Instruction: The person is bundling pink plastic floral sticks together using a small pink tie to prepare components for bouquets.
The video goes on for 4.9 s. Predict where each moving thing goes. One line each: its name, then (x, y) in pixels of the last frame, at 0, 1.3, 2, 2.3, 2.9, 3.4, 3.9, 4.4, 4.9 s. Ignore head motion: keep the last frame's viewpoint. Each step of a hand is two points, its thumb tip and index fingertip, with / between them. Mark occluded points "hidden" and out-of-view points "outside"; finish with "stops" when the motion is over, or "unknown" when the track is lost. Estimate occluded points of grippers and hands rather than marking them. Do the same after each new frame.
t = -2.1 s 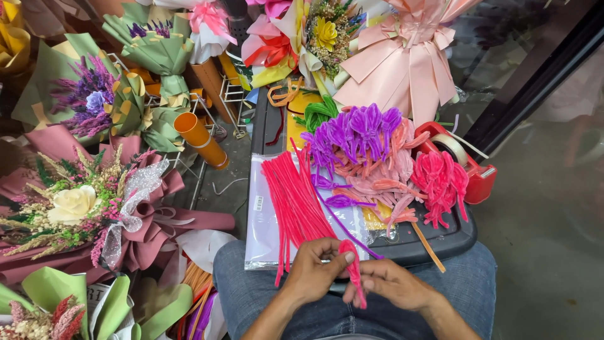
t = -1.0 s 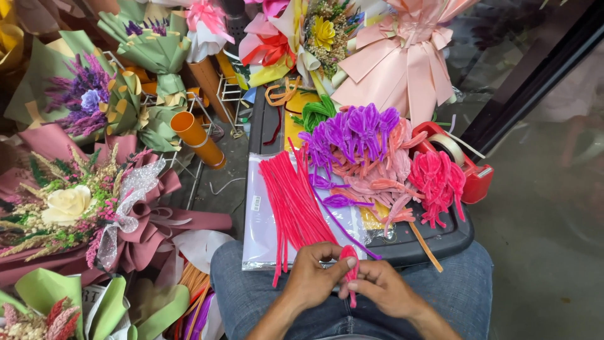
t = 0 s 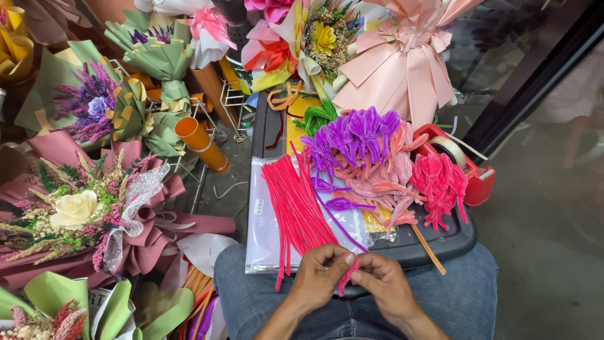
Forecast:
pink pipe cleaner petal: (347, 274) (349, 266) (350, 271) (349, 276) (352, 289) (356, 290) (346, 275) (359, 257) (358, 253)
left hand: (353, 258)/(354, 265) (338, 245)/(336, 264) (339, 250)/(361, 253) (342, 254)/(362, 259) (349, 271)/(367, 276) (350, 273)/(368, 274) (340, 248)/(353, 259) (328, 233)/(344, 245) (358, 259)/(361, 273)
right hand: (353, 278)/(349, 268) (351, 283)/(350, 289) (355, 276)/(342, 278) (355, 281)/(342, 284) (353, 290)/(340, 295) (354, 290)/(342, 293) (352, 294)/(339, 291) (366, 279)/(354, 276) (364, 279)/(361, 283)

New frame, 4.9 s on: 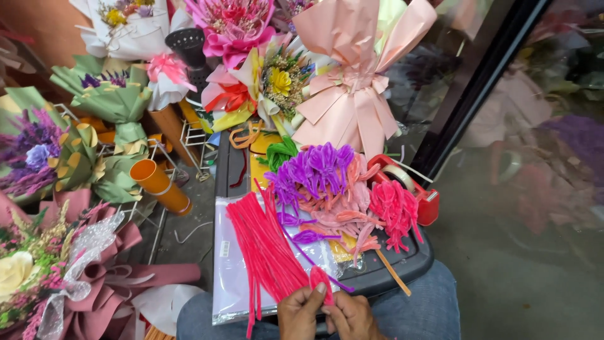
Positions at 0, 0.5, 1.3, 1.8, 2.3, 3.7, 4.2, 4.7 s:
pink pipe cleaner petal: (321, 283) (327, 278) (314, 266) (322, 276) hidden hidden hidden hidden
left hand: (321, 289)/(326, 303) (333, 288)/(335, 300) (321, 277)/(322, 292) (332, 290)/(331, 288) (310, 304)/(310, 300) (282, 262)/(281, 268) (281, 266)/(281, 270) (277, 245)/(284, 248)
right hand: (328, 309)/(326, 315) (333, 303)/(327, 307) (335, 308)/(327, 305) (333, 306)/(331, 305) (389, 224)/(403, 224) (300, 267)/(302, 269) (300, 270)/(301, 267) (307, 260)/(305, 259)

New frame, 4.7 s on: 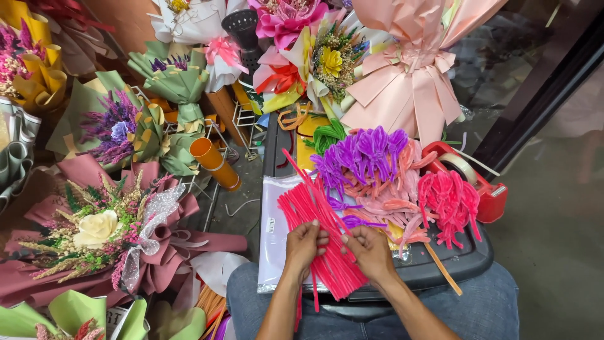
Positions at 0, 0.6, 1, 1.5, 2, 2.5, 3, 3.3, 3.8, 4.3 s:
pink pipe cleaner strands: (321, 200) (334, 202) (371, 187) (368, 195) (366, 202) (353, 205) (327, 206) (320, 202) (311, 222) (304, 207)
left hand: (316, 223)/(323, 226) (337, 233)/(326, 223) (347, 234)/(340, 222) (330, 211)/(330, 219) (338, 235)/(306, 217) (320, 210)/(310, 206) (343, 222)/(350, 209) (350, 236)/(351, 224) (365, 260)/(370, 258) (355, 254)/(360, 258)
right hand: (345, 240)/(343, 239) (355, 241)/(354, 240) (395, 236)/(392, 232) (404, 242)/(399, 236) (393, 251)/(391, 247) (384, 253)/(381, 253) (357, 279)/(349, 271) (363, 277)/(350, 269) (394, 238)/(362, 236) (362, 274)/(354, 282)

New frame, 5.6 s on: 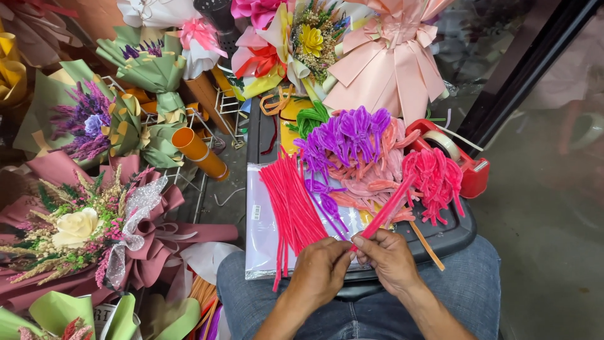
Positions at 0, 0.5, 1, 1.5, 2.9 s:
pink pipe cleaner strands: (379, 219) (347, 247) (348, 238) (345, 260) (339, 249)
left hand: (348, 256)/(353, 251) (340, 251)/(340, 249) (336, 245)/(344, 243) (342, 244)/(348, 257) (337, 243)/(339, 255)
right hand: (358, 242)/(354, 242) (351, 254)/(349, 242) (354, 237)/(349, 238) (346, 233)/(343, 231) (339, 254)/(337, 267)

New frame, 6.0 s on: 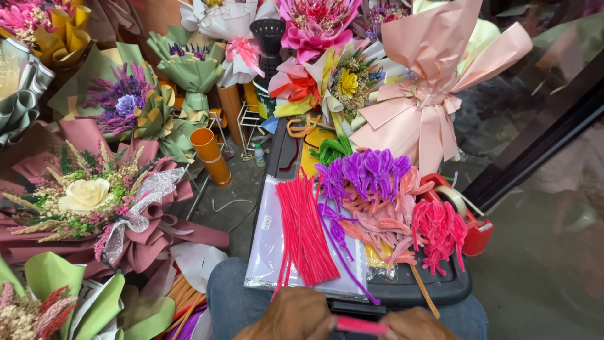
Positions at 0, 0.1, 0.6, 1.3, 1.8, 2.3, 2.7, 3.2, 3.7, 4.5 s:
pink pipe cleaner strands: (359, 326) (353, 297) (320, 258) (343, 267) (343, 279) (347, 271) (346, 277) (335, 302) (335, 296) (336, 265)
folded pink pipe cleaner: hidden hidden hidden hidden hidden hidden hidden (374, 307) (369, 318) (365, 239)
left hand: (335, 315)/(318, 320) (324, 285)/(318, 297) (310, 239)/(323, 244) (343, 278)/(342, 275) (333, 267)/(339, 271) (342, 280)/(341, 276) (348, 288)/(350, 281) (340, 281)/(342, 277) (339, 271)/(342, 266) (328, 269)/(332, 271)
right hand: (386, 327)/(385, 331) (380, 313)/(381, 318) (364, 302)/(358, 294) (347, 273)/(344, 269) (348, 271)/(344, 267) (351, 272)/(346, 260) (352, 272)/(345, 257) (353, 269)/(345, 263) (339, 287)/(337, 289) (357, 254)/(355, 235)

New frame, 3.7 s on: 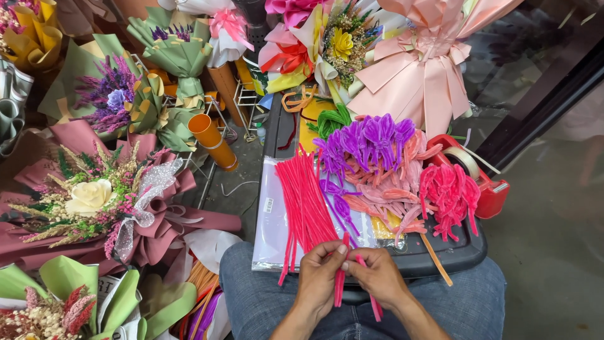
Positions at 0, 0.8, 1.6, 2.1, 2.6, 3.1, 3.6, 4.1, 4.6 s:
pink pipe cleaner strands: (341, 276) (340, 245) (347, 256) (349, 261) (344, 248) (336, 243) (343, 260) (327, 260) (331, 255)
folded pink pipe cleaner: (373, 297) (361, 218) (385, 231) (385, 231) (385, 231) (385, 231) (385, 231) (385, 231) (376, 215)
left hand: (342, 251)/(345, 245) (332, 250)/(337, 250) (343, 257)/(348, 269) (346, 256)/(348, 272) (340, 244)/(347, 254) (344, 247)/(351, 251) (332, 249)/(350, 250) (314, 242)/(328, 239) (331, 248)/(339, 240)
right hand: (344, 266)/(342, 269) (359, 233)/(355, 213) (349, 249)/(346, 248) (347, 245)/(344, 242) (344, 255)/(343, 231) (349, 262)/(349, 257) (349, 272)/(344, 283) (341, 268)/(333, 271) (381, 224)/(381, 227)

